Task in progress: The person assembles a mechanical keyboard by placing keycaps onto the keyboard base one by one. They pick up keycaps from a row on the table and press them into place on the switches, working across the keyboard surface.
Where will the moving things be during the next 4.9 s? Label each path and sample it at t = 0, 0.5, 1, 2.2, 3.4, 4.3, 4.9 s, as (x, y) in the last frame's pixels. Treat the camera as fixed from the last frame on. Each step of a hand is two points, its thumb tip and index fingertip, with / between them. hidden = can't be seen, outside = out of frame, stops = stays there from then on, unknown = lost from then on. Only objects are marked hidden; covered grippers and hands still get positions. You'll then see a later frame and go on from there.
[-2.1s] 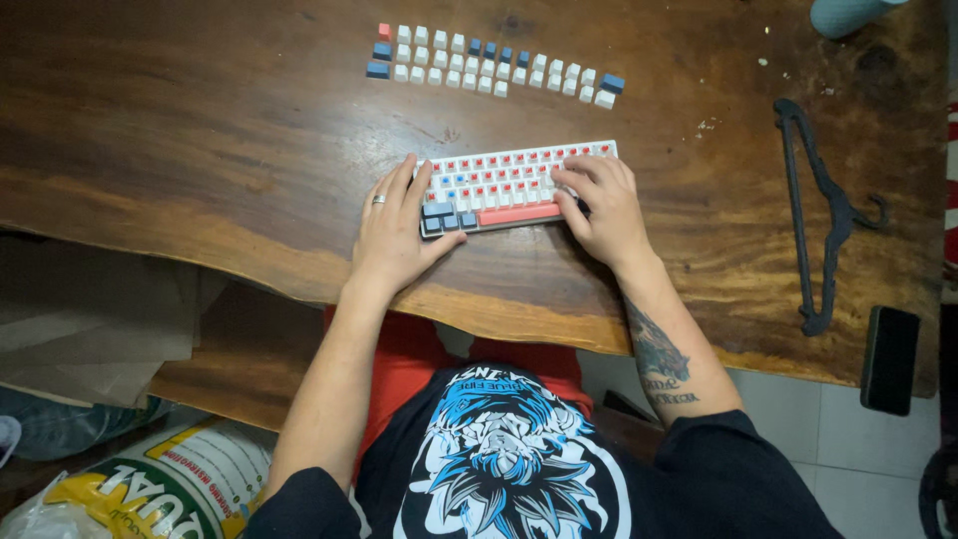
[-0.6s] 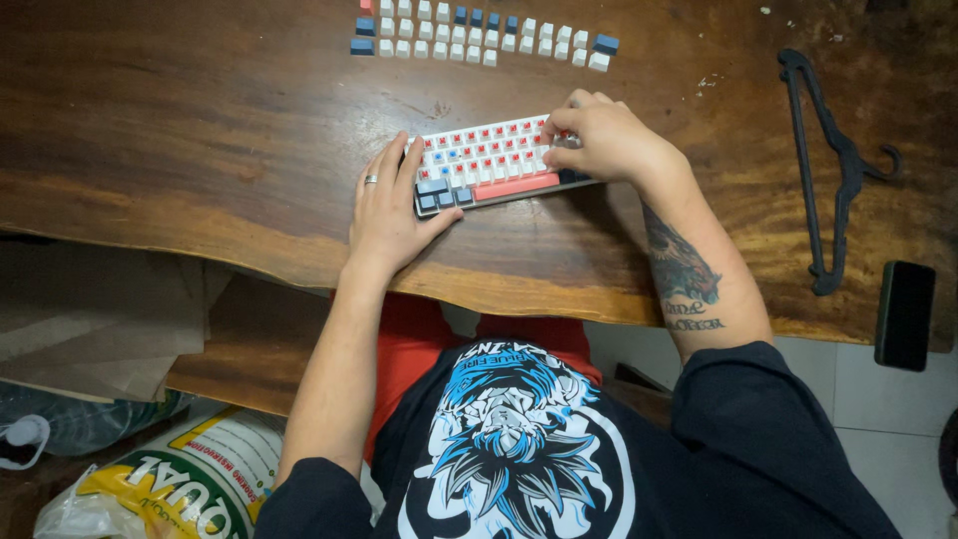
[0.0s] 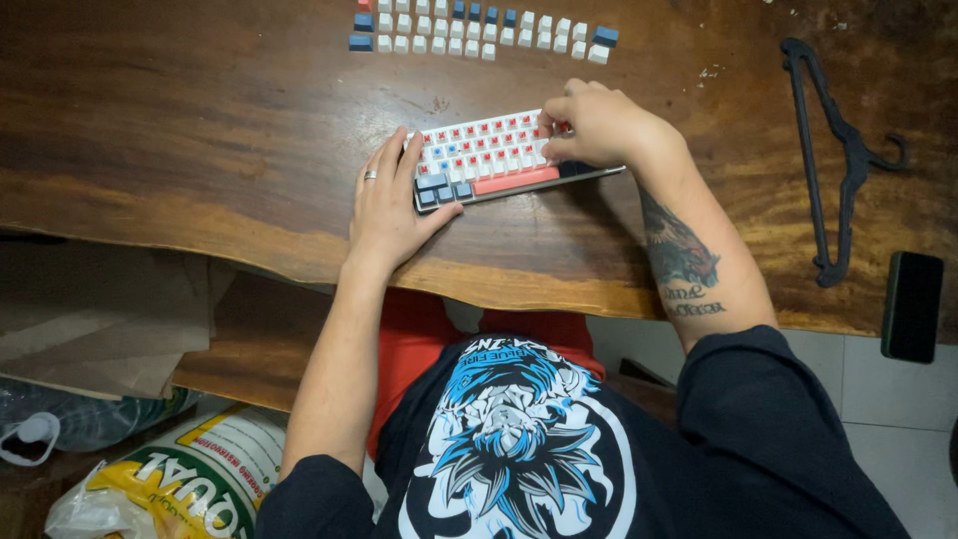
white keycap: (543, 145) (542, 146) (543, 145) (544, 144) (527, 84) (504, 55) (507, 56)
right hand: (548, 155)/(549, 137) (550, 154)/(550, 141) (551, 150)/(555, 140) (552, 147)/(556, 138) (535, 97)/(544, 83) (510, 64)/(518, 54) (560, 91)/(564, 76)

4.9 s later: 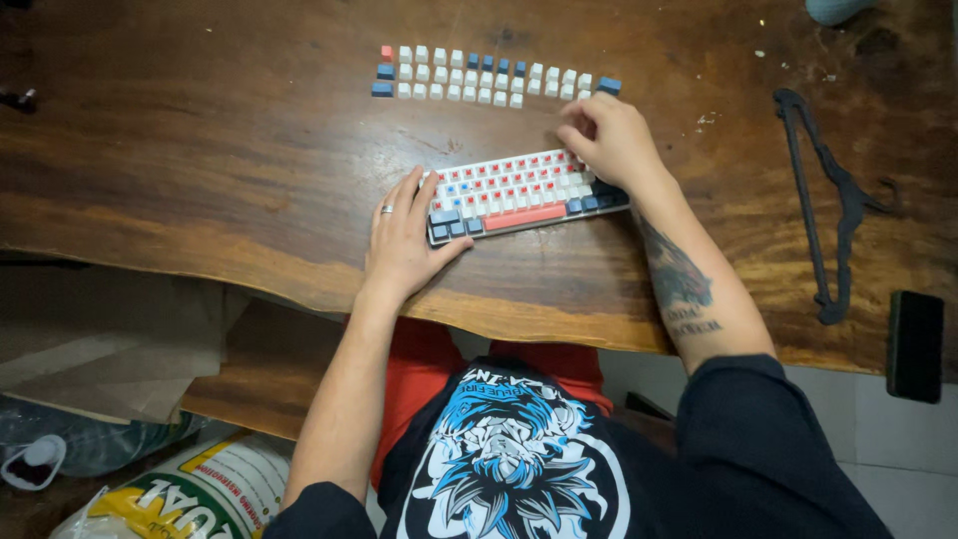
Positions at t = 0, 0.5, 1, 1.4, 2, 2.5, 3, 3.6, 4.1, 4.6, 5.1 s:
right hand: (565, 133)/(569, 119) (572, 193)/(563, 171) (570, 193)/(567, 176) stops

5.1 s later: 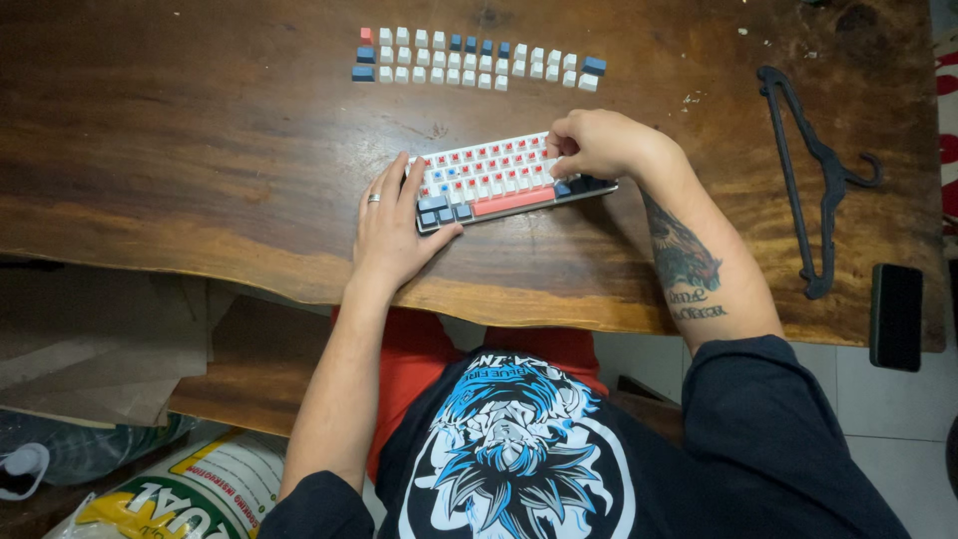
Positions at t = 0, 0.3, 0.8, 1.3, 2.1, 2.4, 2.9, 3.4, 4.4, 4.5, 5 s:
white keycap: (552, 163) (551, 163) (550, 161) (551, 162) (552, 160) (551, 161) (555, 162) (552, 158) (552, 157) (553, 158) (551, 139)
right hand: (556, 175)/(559, 154) (557, 175)/(557, 157) (555, 174)/(556, 157) (556, 173)/(558, 153) (556, 165)/(558, 150) (558, 172)/(558, 150) (558, 172)/(558, 160) (558, 160)/(554, 138) (555, 165)/(557, 150) (556, 167)/(556, 153) (550, 145)/(557, 136)

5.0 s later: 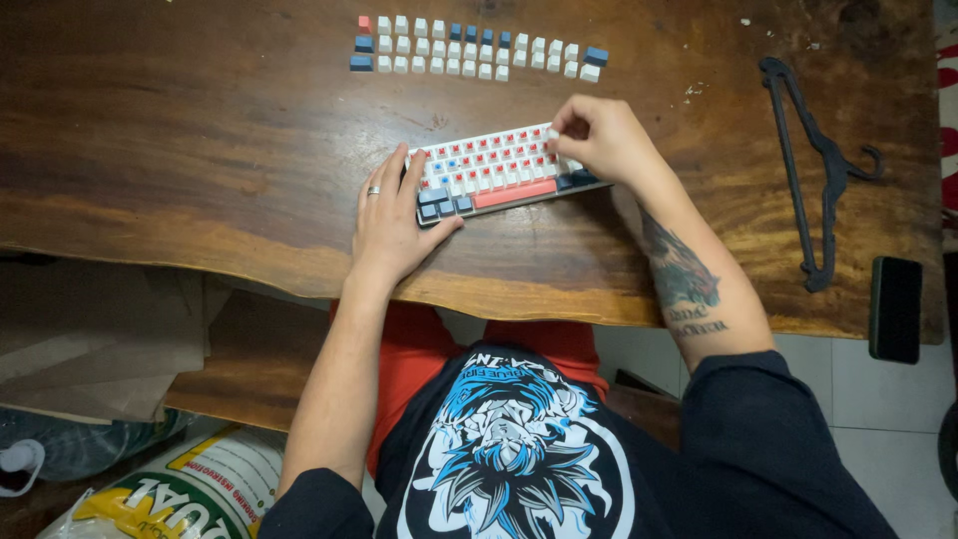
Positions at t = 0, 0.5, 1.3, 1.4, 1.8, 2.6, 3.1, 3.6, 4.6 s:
white keycap: (552, 136) (521, 89) (519, 89) (519, 89) (520, 81) stops
right hand: (551, 142)/(558, 133) (525, 90)/(525, 85) (530, 86)/(529, 76) (531, 95)/(533, 82) (524, 87)/(530, 75) (524, 85)/(531, 72) (552, 105)/(555, 98) (570, 162)/(564, 144) (573, 166)/(572, 150)

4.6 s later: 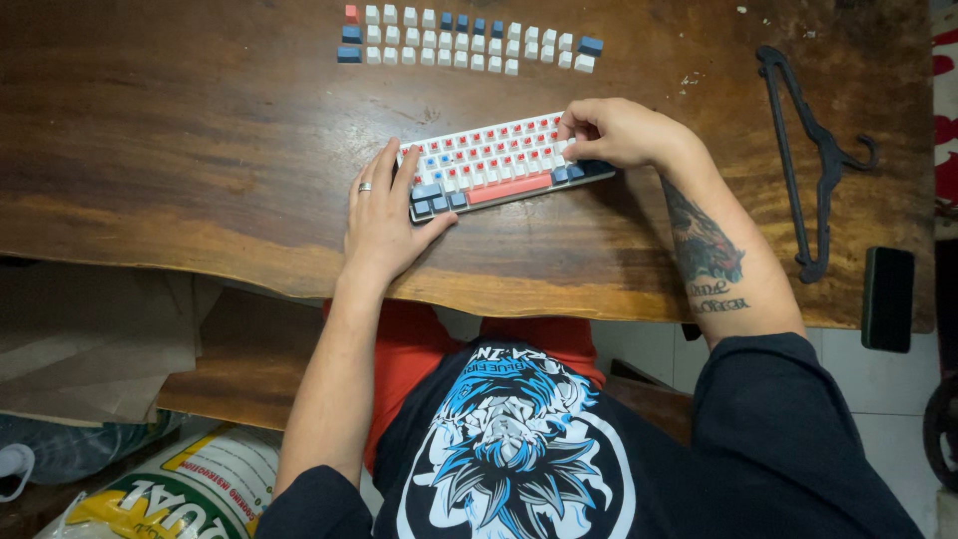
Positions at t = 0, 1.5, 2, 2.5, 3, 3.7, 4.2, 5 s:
white keycap: (561, 148) (530, 82) (528, 71) stops
right hand: (568, 156)/(566, 140) (535, 92)/(543, 79) (531, 79)/(538, 67) (529, 76)/(537, 64) (561, 93)/(566, 80) (575, 152)/(574, 134) stops

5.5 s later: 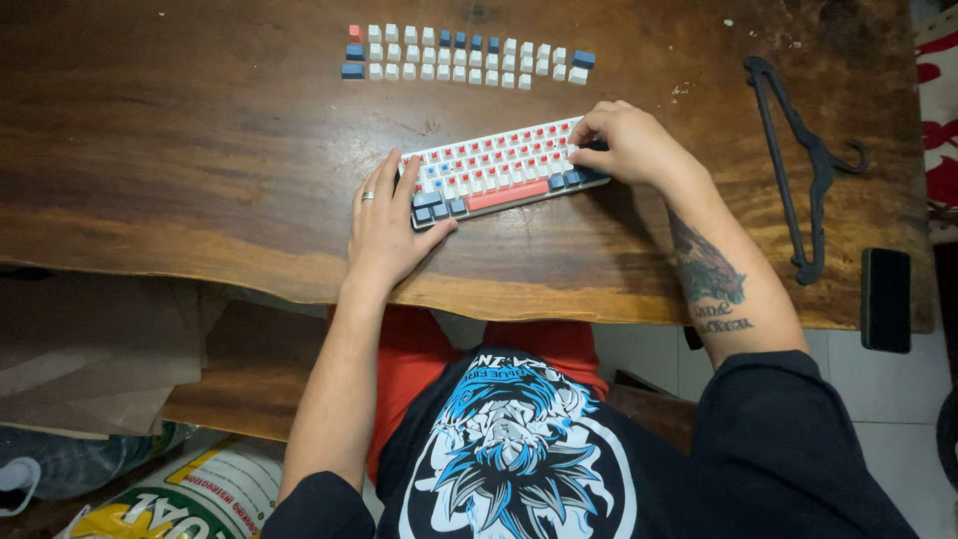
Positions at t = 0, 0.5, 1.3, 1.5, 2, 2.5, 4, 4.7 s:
white keycap: (572, 151) (568, 141) (544, 96) (541, 90) stops
right hand: (576, 160)/(579, 144) (568, 151)/(574, 135) (546, 99)/(553, 92) (544, 93)/(545, 84) (542, 89)/(546, 82) (561, 86)/(564, 77) (588, 165)/(583, 145) (588, 164)/(584, 143)

